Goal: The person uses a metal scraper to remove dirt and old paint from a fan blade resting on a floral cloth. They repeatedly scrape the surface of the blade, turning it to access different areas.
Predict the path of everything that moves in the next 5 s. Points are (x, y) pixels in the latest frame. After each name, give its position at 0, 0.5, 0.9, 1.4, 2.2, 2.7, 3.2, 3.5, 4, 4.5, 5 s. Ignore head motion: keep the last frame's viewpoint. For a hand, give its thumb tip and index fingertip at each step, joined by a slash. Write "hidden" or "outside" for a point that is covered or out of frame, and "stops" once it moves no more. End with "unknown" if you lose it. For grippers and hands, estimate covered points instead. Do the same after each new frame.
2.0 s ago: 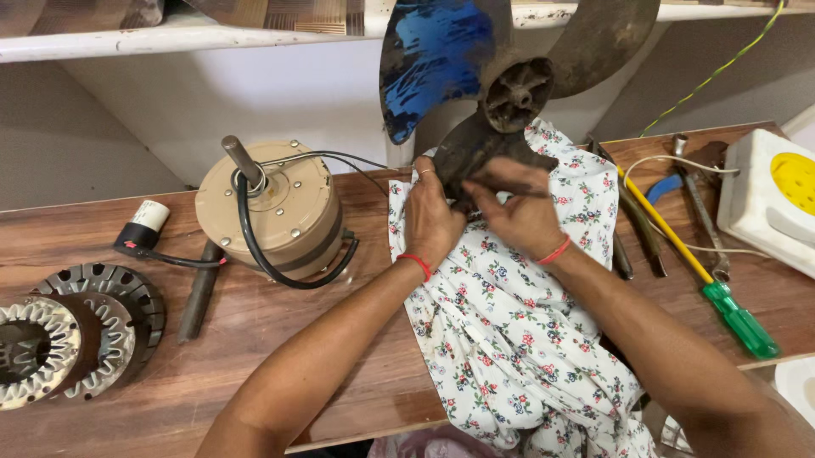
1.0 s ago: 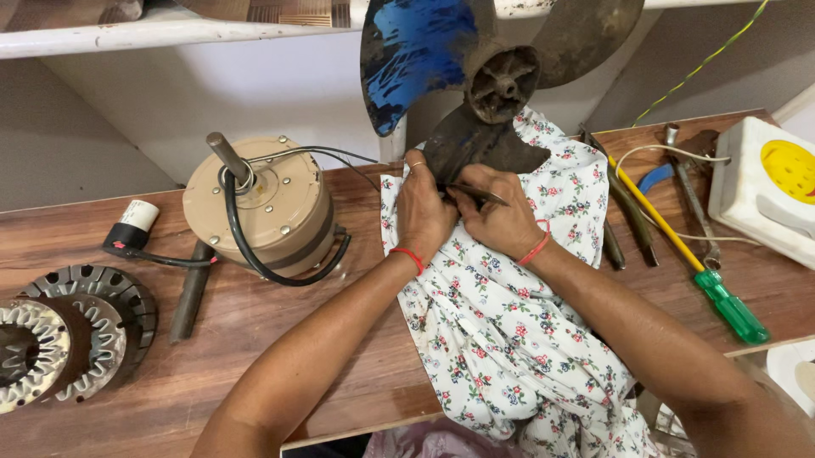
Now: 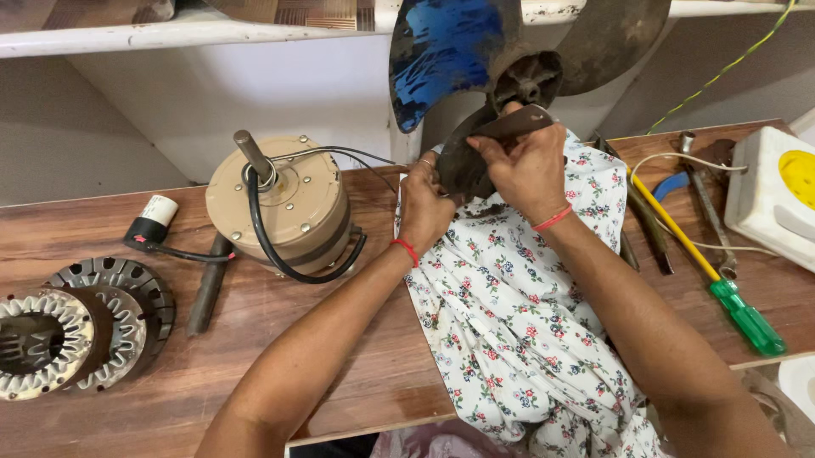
flat metal scraper: (512, 125) (487, 158) (525, 108) (465, 158) (503, 104) (482, 116) (476, 124) (509, 118) (467, 144) (517, 129) (492, 151)
left hand: (469, 194)/(456, 166) (458, 192)/(453, 165) (471, 199)/(458, 166) (457, 175)/(455, 173) (467, 193)/(454, 172) (469, 189)/(454, 178) (461, 187)/(440, 154) (471, 194)/(452, 156) (459, 174)/(453, 172) (474, 193)/(457, 160) (470, 183)/(457, 162)
right hand: (475, 139)/(490, 140) (461, 166)/(469, 163) (483, 117)/(498, 126) (456, 173)/(462, 171) (473, 126)/(484, 129) (463, 144)/(467, 133) (461, 156)/(466, 149) (471, 148)/(493, 157) (462, 166)/(483, 174) (489, 139)/(503, 152) (479, 168)/(487, 170)

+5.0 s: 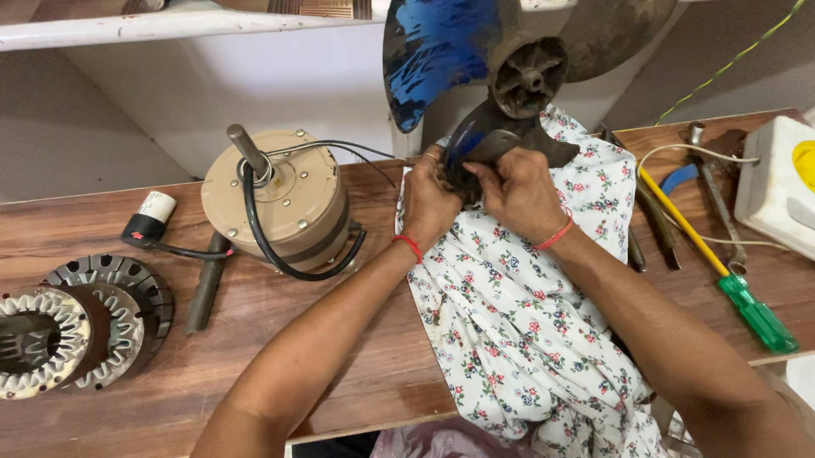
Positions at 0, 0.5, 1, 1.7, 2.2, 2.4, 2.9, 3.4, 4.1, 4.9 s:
dirty blue three-blade fan propeller: (530, 78) (528, 77) (536, 75) (525, 76) (532, 28) (520, 90) (534, 95) (532, 93) (533, 98) (535, 91)
flat metal scraper: (492, 145) (478, 160) (490, 133) (547, 142) (573, 145) (575, 137) (567, 112) (547, 123) (528, 134) (557, 128)
left hand: (469, 179)/(456, 157) (466, 177)/(458, 159) (468, 180)/(459, 161) (475, 159)/(467, 144) (445, 108)/(437, 81) (436, 125)/(431, 84) (463, 172)/(401, 92) (452, 169)/(414, 142) stops
right hand: (479, 163)/(486, 166) (467, 174)/(479, 181) (473, 154)/(483, 156) (543, 187)/(545, 185) (565, 187)/(554, 178) (563, 182)/(556, 169) (527, 144)/(529, 134) (517, 141)/(526, 137) (506, 161)/(513, 157) (515, 136)/(517, 131)

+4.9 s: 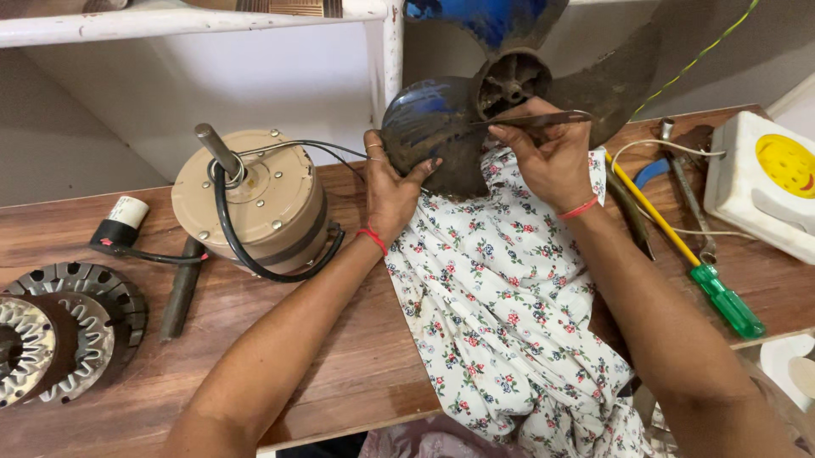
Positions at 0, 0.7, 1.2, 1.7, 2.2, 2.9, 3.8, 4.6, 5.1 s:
flat metal scraper: (535, 121) (510, 125) (485, 151) (518, 132) (512, 128) (485, 148) (516, 117) (470, 150) (528, 120)
left hand: (431, 161)/(398, 133) (430, 164)/(400, 131) (427, 161)/(397, 132) (434, 160)/(401, 133) (428, 156)/(417, 133) (427, 154)/(415, 134) (429, 157)/(418, 136) (427, 156)/(409, 154) (428, 150)/(413, 133)
right hand: (494, 129)/(496, 125) (482, 143)/(487, 144) (476, 178)/(499, 181) (489, 139)/(490, 136) (483, 145)/(487, 144) (470, 169)/(487, 175) (482, 134)/(482, 135) (461, 167)/(478, 173) (487, 155)/(486, 150)

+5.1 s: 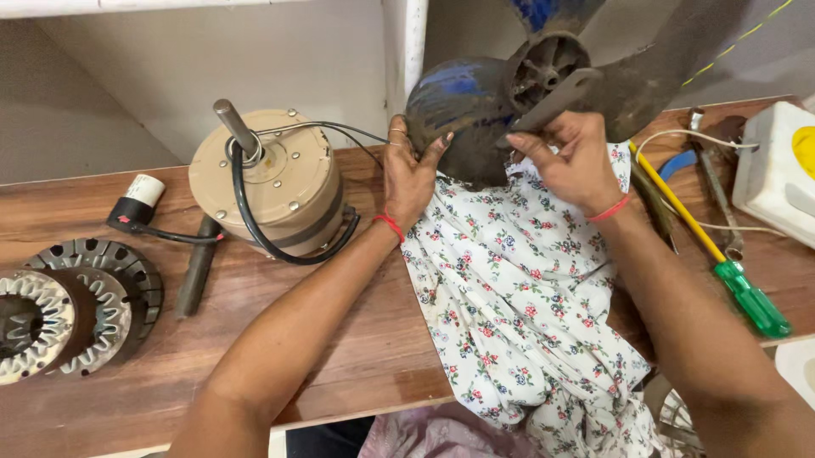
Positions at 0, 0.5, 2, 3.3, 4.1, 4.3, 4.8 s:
dirty blue three-blade fan propeller: (548, 73) (550, 75) (552, 76) (571, 62) (548, 75) stops
flat metal scraper: (551, 106) (531, 133) (523, 129) (568, 95) (602, 92) (587, 118) (581, 113)
left hand: (445, 136)/(430, 119) (444, 122)/(421, 99) (455, 144)/(442, 119) (464, 132)/(452, 115) (466, 134)/(453, 113) (446, 122)/(442, 116) (432, 122)/(442, 126)
right hand: (507, 142)/(506, 137) (508, 147)/(504, 141) (503, 145)/(504, 140) (539, 138)/(538, 135) (552, 116)/(555, 110) (545, 116)/(550, 110) (533, 112)/(541, 109)

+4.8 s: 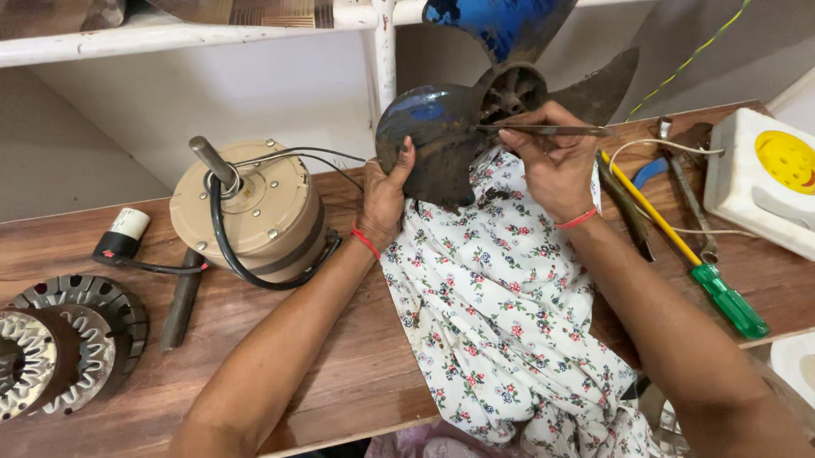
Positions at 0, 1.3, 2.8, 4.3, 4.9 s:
flat metal scraper: (548, 130) (542, 132) (592, 126) (491, 138) (453, 181)
left hand: (409, 143)/(419, 145) (405, 141)/(416, 143) (389, 143)/(474, 109) (404, 144)/(422, 159) (401, 145)/(418, 156)
right hand: (503, 130)/(510, 126) (501, 139)/(507, 139) (607, 121)/(563, 91) (479, 149)/(473, 146) (464, 194)/(485, 200)

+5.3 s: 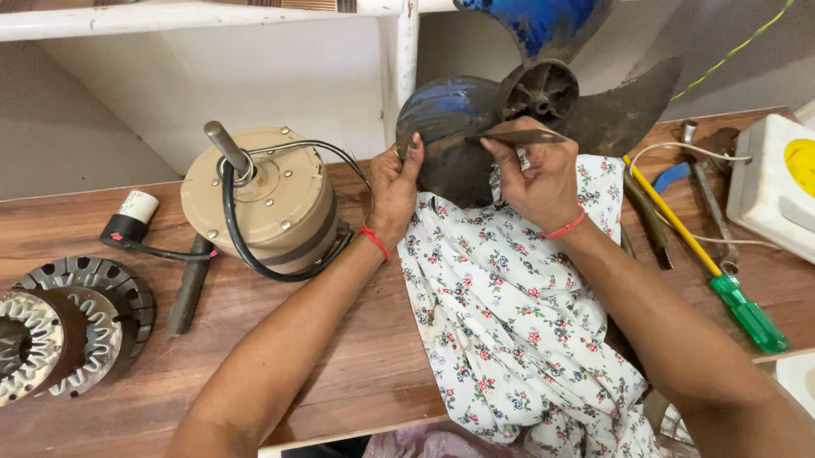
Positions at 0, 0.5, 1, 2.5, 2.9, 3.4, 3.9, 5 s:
flat metal scraper: (520, 136) (476, 161) (530, 133) (512, 147) (502, 152) (534, 137) (497, 158) (493, 159)
right hand: (494, 139)/(495, 139) (471, 177)/(481, 184) (508, 145)/(512, 145) (505, 165)/(509, 167) (499, 177)/(503, 171) (514, 152)/(523, 156) (509, 177)/(524, 186) (499, 177)/(521, 189)

